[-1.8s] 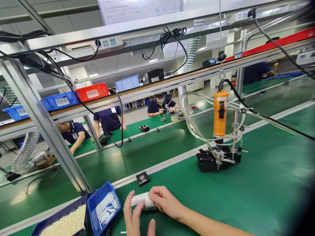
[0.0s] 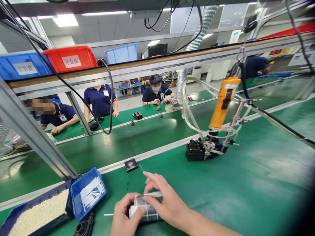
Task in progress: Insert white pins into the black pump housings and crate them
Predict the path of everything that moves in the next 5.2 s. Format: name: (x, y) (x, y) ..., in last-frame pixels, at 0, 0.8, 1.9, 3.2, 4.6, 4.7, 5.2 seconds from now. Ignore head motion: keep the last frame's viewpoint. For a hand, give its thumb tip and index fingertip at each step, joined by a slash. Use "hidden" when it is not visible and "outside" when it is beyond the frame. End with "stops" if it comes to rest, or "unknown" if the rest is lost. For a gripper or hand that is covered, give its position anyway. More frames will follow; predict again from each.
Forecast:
sheet of silver labels: (147, 206) (146, 205) (149, 208) (137, 192) (140, 205) (140, 202) (142, 195)
small silver label: (141, 168) (142, 169) (140, 168) (155, 154) (139, 180) (137, 185) (148, 161)
small silver label: hidden hidden hidden (149, 181) (141, 200) (139, 209) (142, 191)
left hand: (143, 206)/(140, 200) (140, 200)/(138, 195) (147, 209)/(146, 202) (128, 188)/(125, 185) (134, 197)/(139, 199) (134, 198)/(139, 201) (135, 198)/(141, 195)
right hand: (148, 195)/(144, 173) (150, 202)/(143, 176) (150, 201)/(143, 176) (156, 176)/(156, 159) (152, 206)/(144, 193) (149, 213)/(142, 191) (154, 192)/(148, 172)

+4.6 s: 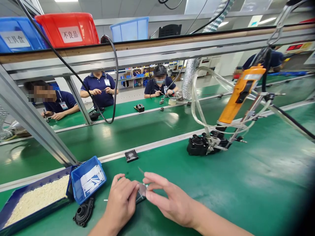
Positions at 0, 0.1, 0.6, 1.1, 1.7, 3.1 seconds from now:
sheet of silver labels: (140, 193) (140, 190) (143, 184) (141, 185) (139, 186) (121, 173)
small silver label: (141, 170) (139, 175) (150, 153) (145, 160) (141, 165) (151, 152)
small silver label: (142, 190) (141, 198) (144, 181) (146, 168) (148, 187) (149, 154)
left hand: (134, 186)/(139, 188) (134, 186)/(139, 189) (136, 187)/(142, 185) (138, 190)/(144, 189) (137, 189)/(141, 193) (136, 194)/(139, 198)
right hand: (152, 196)/(146, 183) (150, 202)/(144, 182) (155, 182)/(151, 163) (156, 187)/(146, 178) (157, 191)/(146, 191) (154, 182)/(153, 161)

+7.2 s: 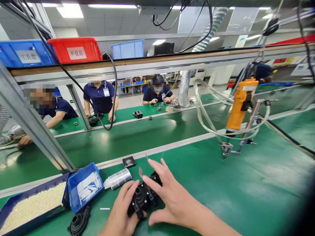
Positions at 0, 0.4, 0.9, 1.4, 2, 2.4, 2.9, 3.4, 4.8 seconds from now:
black pump housing: (140, 199) (131, 197) (133, 195) (133, 196) (132, 195) (131, 194) (132, 195) (133, 195) (136, 199)
black pump housing: (157, 182) (151, 178) (147, 178) (155, 167) stops
black pump housing: (160, 201) (161, 187) (161, 173) (167, 166) stops
small silver label: (147, 156) (156, 146) (151, 155) (155, 144) (143, 160) (144, 161) (140, 164) (143, 161) (136, 164)
small silver label: (141, 172) (148, 155) (151, 164) (148, 149) (141, 164) (142, 165) (140, 166) (141, 165) hidden
left hand: (141, 209)/(139, 183) (133, 197)/(125, 174) (141, 214)/(129, 178) (140, 212)/(130, 180) (141, 214)/(131, 181) (141, 214)/(131, 181) (142, 212)/(132, 181) (141, 213)/(133, 181) (141, 215)/(136, 191)
right hand: (150, 217)/(143, 178) (157, 182)/(150, 161) (147, 187)/(148, 170) (151, 173)/(147, 157) (140, 199)/(144, 166) (140, 198)/(145, 167) (141, 201)/(141, 171) (140, 203)/(145, 167) (137, 215)/(136, 169)

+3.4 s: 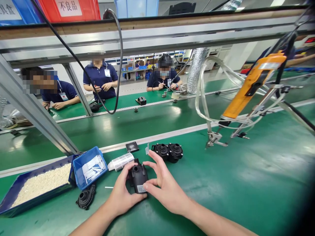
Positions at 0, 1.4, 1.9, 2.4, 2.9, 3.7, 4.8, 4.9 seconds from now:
black pump housing: (138, 178) (142, 182) (152, 204) (170, 230) stops
black pump housing: (161, 152) (161, 152) (162, 152) (149, 169) (138, 175) (137, 174) (138, 175) (141, 176)
small silver label: (148, 147) (140, 149) (165, 131) (158, 140) (151, 149) (144, 152) (146, 148) (142, 151)
small silver label: (147, 151) hidden (158, 136) (148, 151) (150, 175) (141, 183) (141, 185) (144, 187)
left hand: (145, 193)/(137, 165) (145, 195)/(141, 174) (151, 217)/(157, 210) (141, 194)/(135, 170) (138, 176)/(133, 163) (138, 174)/(134, 162) (138, 176)/(134, 163) (140, 180)/(136, 165)
right hand: (145, 185)/(150, 152) (141, 195)/(140, 154) (159, 158)/(160, 142) (150, 178)/(150, 157) (152, 167)/(152, 153) (144, 179)/(144, 157) (144, 184)/(146, 153) (143, 189)/(142, 155)

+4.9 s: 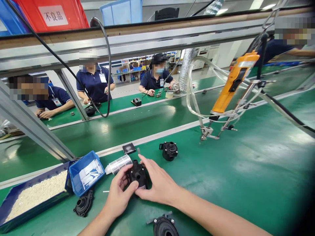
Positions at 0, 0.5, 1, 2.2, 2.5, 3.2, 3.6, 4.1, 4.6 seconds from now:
black pump housing: (138, 177) (164, 181) hidden (180, 219) stops
black pump housing: (169, 151) (169, 151) (169, 151) (141, 186) (137, 178) (135, 175) stops
small silver label: (138, 151) (145, 156) hidden (142, 150) (142, 159) (140, 186) stops
left hand: (137, 181)/(133, 166) (141, 194)/(140, 174) (140, 188)/(141, 176) (144, 192)/(136, 170) (134, 177)/(129, 164) stops
right hand: (141, 190)/(139, 156) (176, 190)/(148, 159) unknown

